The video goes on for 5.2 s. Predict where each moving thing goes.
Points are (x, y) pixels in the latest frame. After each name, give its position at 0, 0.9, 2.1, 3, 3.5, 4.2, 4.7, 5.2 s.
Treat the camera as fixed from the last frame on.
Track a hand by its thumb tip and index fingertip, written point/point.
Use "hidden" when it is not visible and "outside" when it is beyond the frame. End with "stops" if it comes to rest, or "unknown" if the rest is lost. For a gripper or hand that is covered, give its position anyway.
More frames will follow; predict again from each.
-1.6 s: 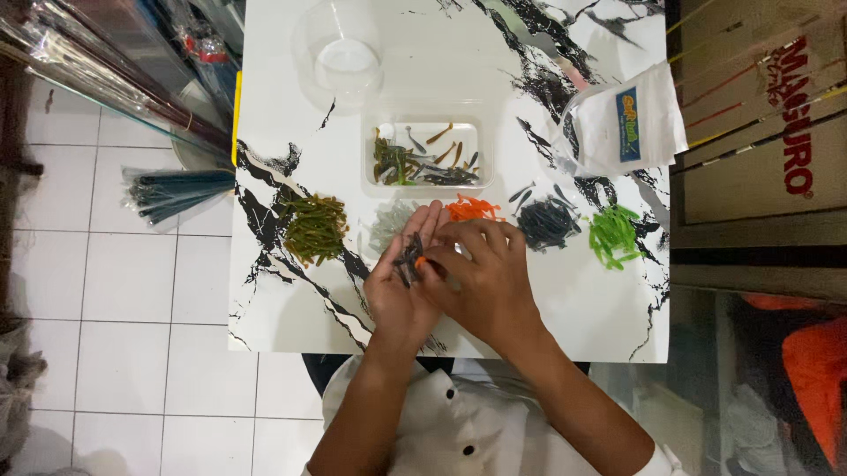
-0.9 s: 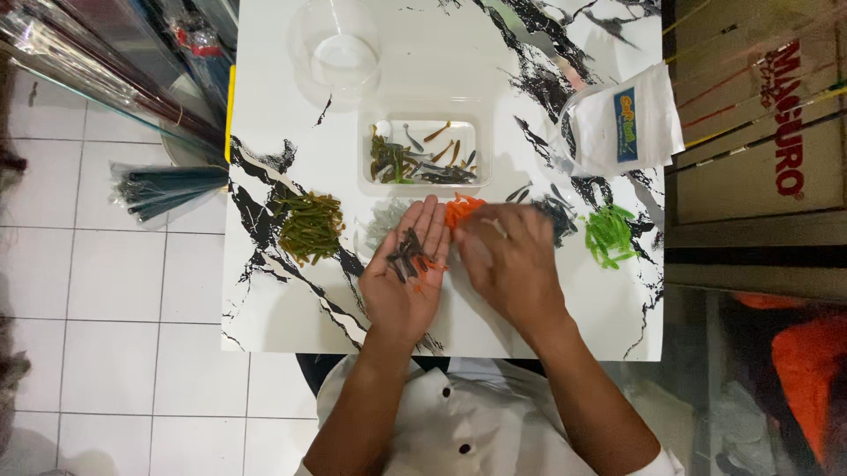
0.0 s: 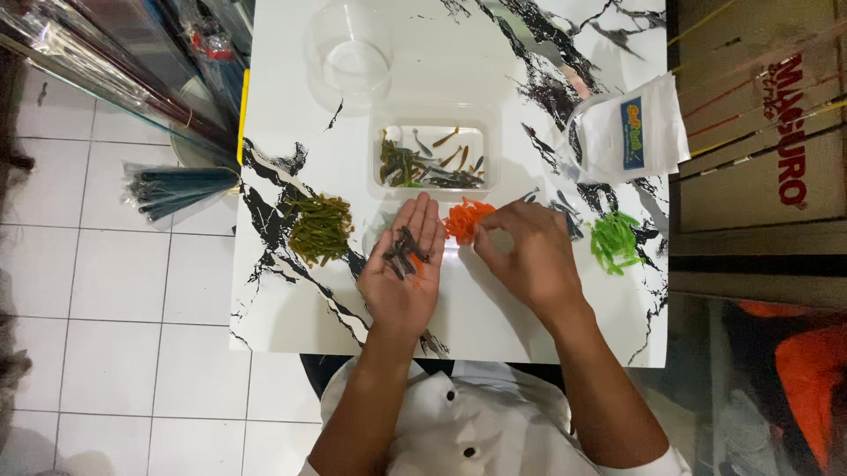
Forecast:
bunch of dark gray soft lures: (404, 253) (414, 254) (457, 257) (512, 259) (514, 260) (498, 257) (503, 258) (509, 262)
left hand: (387, 230)/(412, 200) (397, 231)/(422, 199) (447, 236)/(471, 204) (513, 230)/(535, 206) (513, 229)/(538, 208) (493, 228)/(519, 205) (499, 229)/(528, 206) (508, 232)/(535, 208)
right hand: (476, 231)/(483, 230) (440, 276)/(448, 272) (475, 257)/(480, 251) (543, 265)/(548, 251) (551, 259)/(548, 253) (587, 228)/(581, 215) (582, 254)/(577, 232) (538, 263)/(543, 260)

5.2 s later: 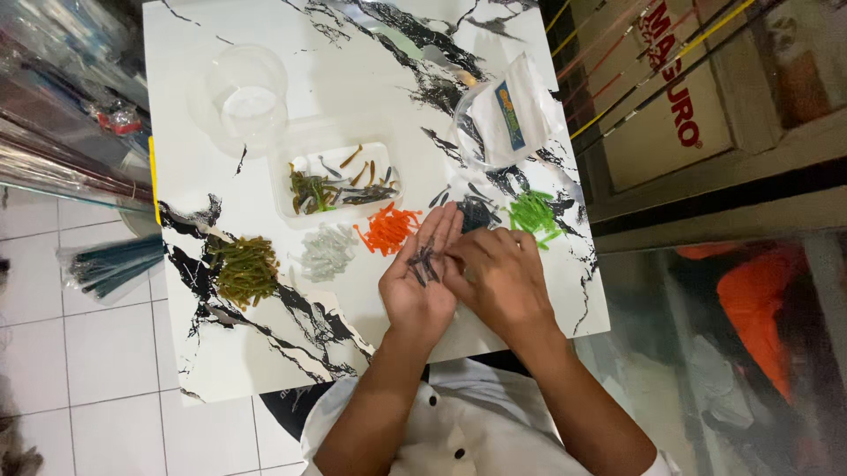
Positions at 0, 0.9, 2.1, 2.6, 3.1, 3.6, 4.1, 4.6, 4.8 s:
right hand: (446, 260)/(451, 256) (434, 276)/(437, 264) (444, 250)/(439, 242) (478, 218)/(477, 212) (435, 276)/(438, 259) (478, 223)/(475, 218) (448, 252)/(440, 229) (438, 257)/(437, 247) (463, 232)/(460, 224)

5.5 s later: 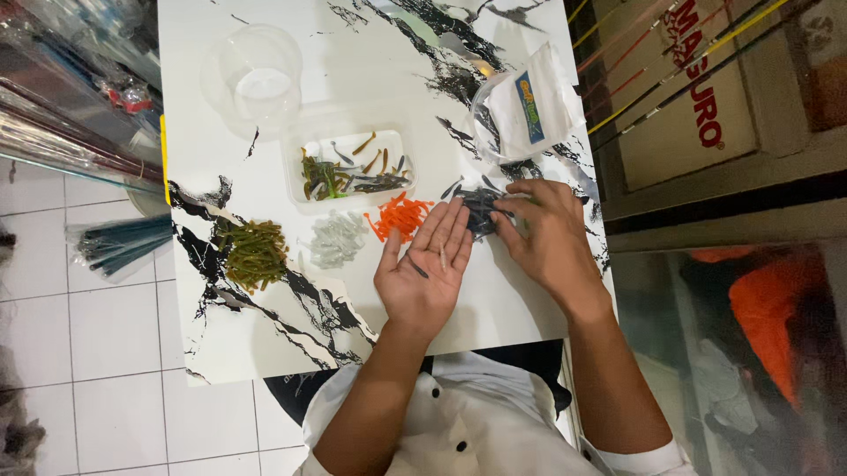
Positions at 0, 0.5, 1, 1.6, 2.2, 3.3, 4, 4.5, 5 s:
bunch of dark gray soft lures: (417, 267) (410, 267) (325, 298) (287, 325) hidden hidden hidden hidden hidden
translucent white soft lure: (442, 259) (433, 254) (355, 259) hidden hidden hidden hidden hidden hidden
left hand: (396, 228)/(443, 203) (384, 230)/(429, 201) (282, 274)/(334, 228) (240, 303)/(285, 253) (349, 241)/(414, 208) (328, 239)/(367, 212) (270, 189)/(264, 162) (278, 186)/(278, 164) (280, 187)/(280, 161)
right hand: (499, 215)/(495, 209) (441, 267)/(440, 252) (366, 275)/(368, 268) (337, 277)/(328, 266) (409, 264)/(413, 257) (508, 203)/(501, 190) (363, 170)/(352, 154) (315, 178)/(312, 163) (317, 195)/(309, 168)

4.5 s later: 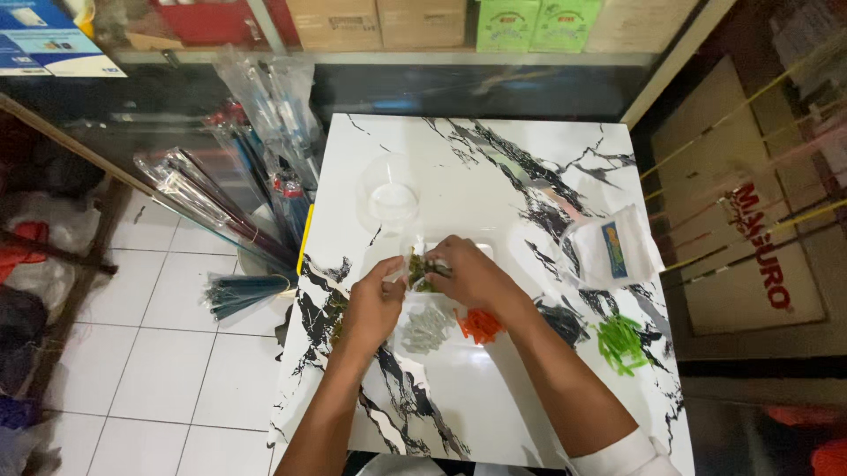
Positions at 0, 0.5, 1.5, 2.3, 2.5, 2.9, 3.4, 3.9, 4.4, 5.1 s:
bunch of olive and mixed soft lures: (422, 271) (417, 271) (421, 270) (416, 266) (418, 267) (432, 264) (452, 234) (452, 240) (448, 258) (461, 274)
left hand: (399, 274)/(400, 256) (402, 275)/(403, 255) (404, 278)/(404, 258) (405, 278)/(405, 258) (407, 278)/(407, 257) (407, 277)/(407, 260) (412, 254)/(418, 236) (425, 242)/(440, 234) (424, 241)/(443, 224) (445, 247)/(456, 244)
right hand: (430, 273)/(427, 261) (419, 286)/(415, 262) (425, 282)/(419, 278) (417, 279)/(418, 269) (424, 281)/(424, 275) (425, 273)/(424, 268) (442, 247)/(438, 244) (440, 252)/(434, 242) (460, 255)/(440, 246) (473, 254)/(461, 247)

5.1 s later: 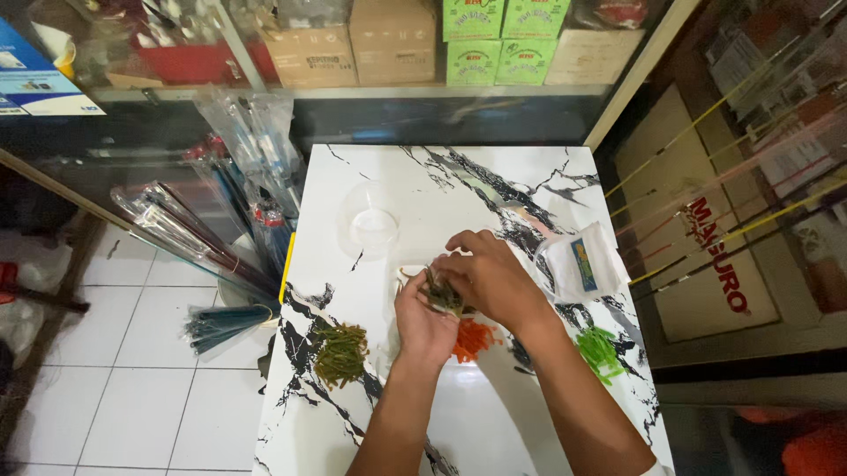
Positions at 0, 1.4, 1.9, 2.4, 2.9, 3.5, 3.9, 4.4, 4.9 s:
bunch of olive and mixed soft lures: (441, 294) (370, 377) (375, 384) (332, 398) (313, 400) stops
left hand: (424, 268)/(434, 265) (351, 354)/(379, 330) (355, 363)/(371, 356) (309, 374)/(327, 362) (283, 384)/(305, 352) (285, 386)/(301, 351) stops
right hand: (451, 274)/(439, 268) (410, 328)/(397, 318) (356, 370)/(352, 358) (326, 357)/(326, 347) (318, 360)/(329, 350) (307, 396)/(315, 384) (303, 394)/(310, 389) (324, 359)/(325, 349) (313, 394)/(307, 385)

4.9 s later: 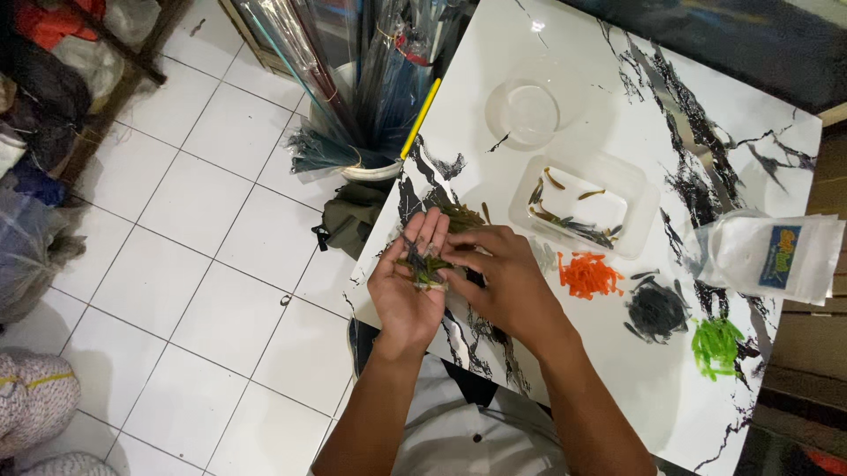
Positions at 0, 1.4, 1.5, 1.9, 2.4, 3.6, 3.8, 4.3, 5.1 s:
left hand: (401, 242)/(420, 211) (399, 241)/(422, 213) (404, 243)/(427, 216) (415, 243)/(442, 217) (408, 245)/(431, 217) (385, 242)/(404, 213) (393, 244)/(409, 214) (395, 239)/(415, 211) (363, 242)/(419, 209)
right hand: (446, 266)/(441, 255) (454, 266)/(444, 252) (457, 258)/(445, 246) (455, 273)/(446, 260) (448, 268)/(449, 271) (428, 270)/(420, 253) (432, 271)/(427, 264) (469, 227)/(461, 219) (411, 271)/(409, 258)

